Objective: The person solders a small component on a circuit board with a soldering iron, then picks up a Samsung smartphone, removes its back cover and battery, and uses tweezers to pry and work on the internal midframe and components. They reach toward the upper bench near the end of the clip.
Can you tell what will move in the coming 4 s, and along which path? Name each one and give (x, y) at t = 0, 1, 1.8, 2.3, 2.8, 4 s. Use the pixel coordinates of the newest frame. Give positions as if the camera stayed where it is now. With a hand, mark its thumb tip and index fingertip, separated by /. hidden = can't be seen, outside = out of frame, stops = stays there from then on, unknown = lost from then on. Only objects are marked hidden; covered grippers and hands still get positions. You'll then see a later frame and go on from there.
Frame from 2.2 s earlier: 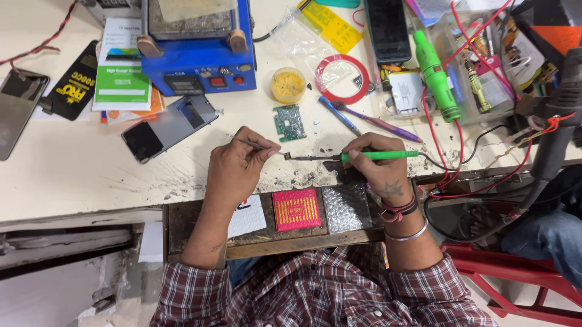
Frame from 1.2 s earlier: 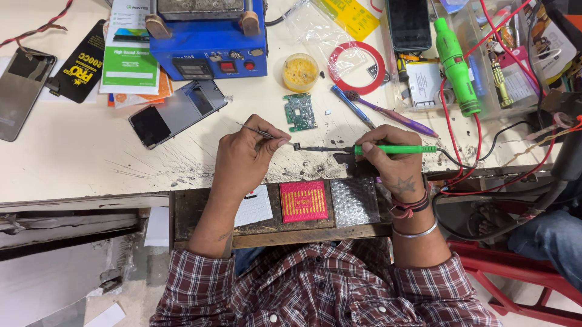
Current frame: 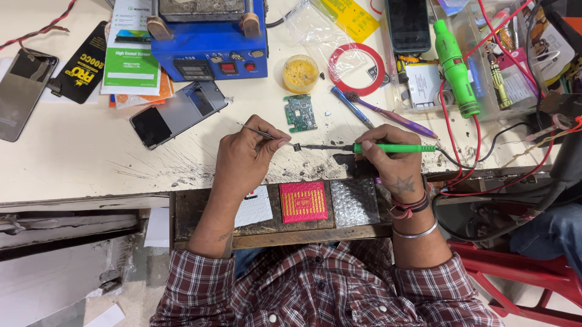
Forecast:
green soldering iron: (380, 148) (381, 151) (371, 149) (369, 157) (362, 165) (358, 182)
metal tweezers: (264, 134) (266, 136) (255, 134) (254, 142) (247, 151) (241, 167)
small black chip: (296, 147) (300, 151) (284, 148) (282, 159) (269, 173) (257, 200)
left hand: (284, 139)/(273, 135) (288, 141)/(277, 139) (276, 139)/(266, 136) (276, 145)/(266, 142) (267, 153)/(257, 151) (260, 173)/(250, 171)
right hand: (365, 144)/(360, 141) (366, 146)/(361, 144) (356, 146)/(351, 143) (354, 152)/(349, 150) (347, 161)/(342, 159) (344, 178)/(339, 176)

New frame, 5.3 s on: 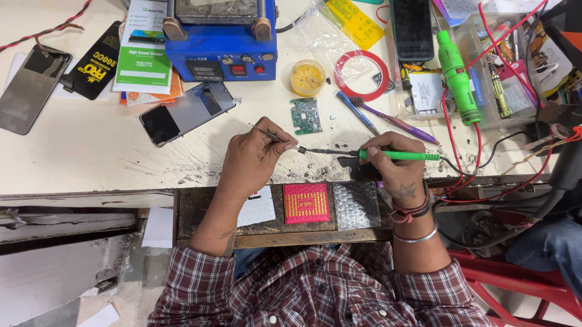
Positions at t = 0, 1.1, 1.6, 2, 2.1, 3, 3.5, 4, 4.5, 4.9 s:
green soldering iron: (385, 154) outside outside outside outside outside outside outside outside hidden
metal tweezers: (272, 135) (229, 117) (212, 121) (212, 130) (211, 130) (154, 116) (153, 113) (154, 113) (160, 110) (180, 118)
small black chip: (302, 150) (204, 123) stops
Samsung smartphone body: hidden hidden hidden hidden hidden outside outside outside outside (362, 116)
black phone display panel: hidden hidden hidden hidden hidden hidden hidden outside outside (458, 151)
left hand: (292, 142)/(282, 140) (235, 113)/(227, 109) (209, 120)/(199, 115) (210, 142)/(200, 136) (208, 143)/(199, 138) (118, 126)/(117, 115) (106, 120)/(109, 113) (111, 117)/(115, 113) (119, 108)/(115, 98) (175, 124)/(176, 105)
right hand: (371, 150)/(366, 149) outside outside outside outside outside outside outside outside (422, 201)/(432, 177)

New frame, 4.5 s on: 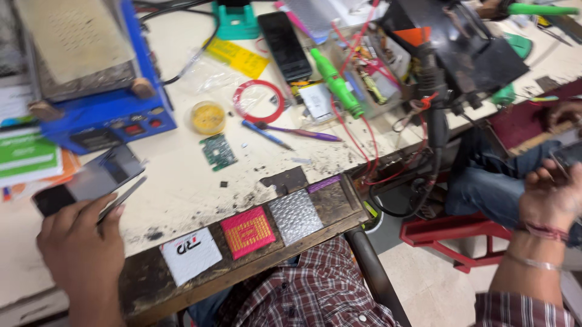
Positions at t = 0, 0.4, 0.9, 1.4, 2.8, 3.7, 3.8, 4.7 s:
metal tweezers: (118, 202) (147, 203) stops
Samsung smartphone body: (568, 156) (431, 152) (266, 189) (254, 189) (323, 171) (342, 143) stops
black phone display panel: (568, 156) (445, 151) (271, 189) (254, 185) (320, 191) (338, 176) (339, 176) (345, 175)
left hand: (115, 215)/(110, 206) (210, 210)/(203, 191) (228, 181)/(287, 164) (216, 181)/(268, 157) (298, 183)/(334, 179) (322, 180)/(342, 168) (323, 179)/(344, 168) (332, 179)/(350, 168)
right hand: outside/(559, 157) (434, 197)/(432, 177) (304, 231)/(303, 226) (296, 266)/(303, 244) (340, 175)/(341, 161) (352, 169)/(360, 155) (351, 172)/(362, 156) (355, 180)/(365, 163)

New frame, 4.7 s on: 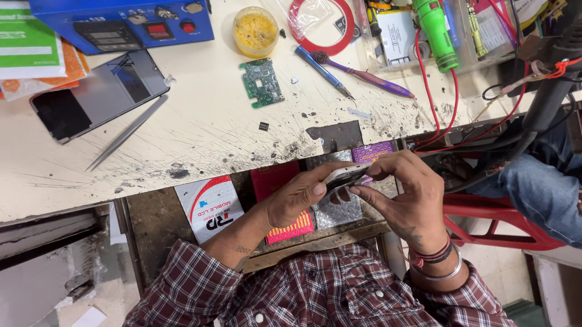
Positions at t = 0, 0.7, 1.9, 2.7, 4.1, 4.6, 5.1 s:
Samsung smartphone body: (342, 179) (333, 186) (352, 203) (366, 211) (296, 167) (282, 153) (276, 150)
black phone display panel: (342, 182) (333, 193) (345, 226) (366, 211) (219, 209) (199, 198) (168, 197)
left hand: (320, 187)/(352, 166) (317, 185)/(353, 167) (323, 182)/(358, 186) (353, 240)/(345, 180) (270, 216)/(220, 152) (255, 211)/(232, 157) (225, 218)/(189, 141)
right hand: (354, 188)/(375, 169) (357, 199)/(370, 184) (359, 242)/(360, 220) (379, 227)/(379, 215) (318, 196)/(320, 162) (314, 179)/(308, 148) (312, 176)/(304, 147)

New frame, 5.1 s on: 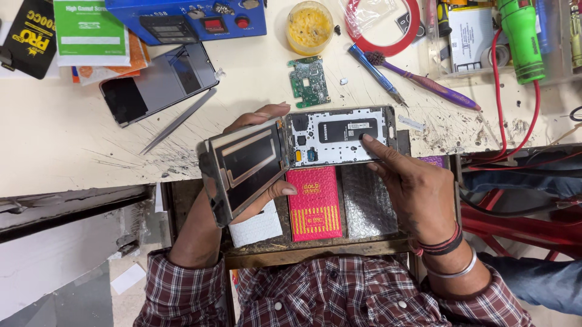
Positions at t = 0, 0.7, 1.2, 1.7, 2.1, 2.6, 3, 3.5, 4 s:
Samsung smartphone body: (340, 137) (336, 123) (331, 121) (327, 122) (325, 121) (320, 120) (317, 116) (316, 114) (313, 113)
black phone display panel: (246, 169) (216, 158) (214, 179) (202, 181) (199, 179) (194, 180) (187, 180) (184, 180) (100, 141)
left hand: (291, 195)/(270, 120) (281, 181)/(243, 113) (283, 180)/(223, 130) (274, 180)/(209, 125) (272, 172)/(210, 122) (265, 171)/(198, 122) (259, 167)/(187, 119) (250, 166)/(181, 127) (162, 168)/(74, 109)
right hand: (373, 167)/(370, 137) (369, 157)/(365, 126) (364, 155)/(360, 124) (364, 155)/(355, 126) (362, 152)/(354, 124) (359, 149)/(348, 121) (357, 146)/(345, 117) (357, 144)/(344, 116) (349, 144)/(338, 112)

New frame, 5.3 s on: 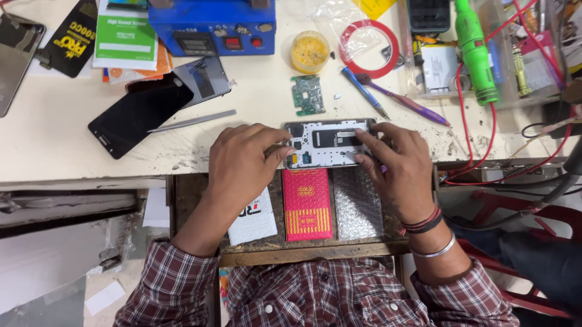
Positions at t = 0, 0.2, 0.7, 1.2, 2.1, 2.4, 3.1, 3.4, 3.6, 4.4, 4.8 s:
Samsung smartphone body: (331, 144) (332, 142) (337, 128) (335, 123) (321, 128) (322, 126) (348, 139) (347, 155) (344, 174) (366, 159) (374, 163)
left hand: (292, 153)/(286, 141) (294, 150)/(288, 142) (293, 127)/(293, 127) (295, 127)/(291, 122) (269, 89)/(257, 87) (244, 90)/(260, 74) (301, 164)/(281, 119) (322, 144)/(325, 120) (330, 145)/(334, 126) (352, 196)/(353, 157) (352, 195)/(356, 167)
right hand: (355, 158)/(358, 132) (359, 156)/(361, 132) (364, 143)/(364, 118) (364, 137)/(362, 112) (349, 140)/(347, 118) (343, 156)/(350, 111) (344, 180)/(384, 126) (346, 201)/(383, 152) (364, 202)/(364, 180) (379, 195)/(381, 177) (381, 196)/(387, 178)

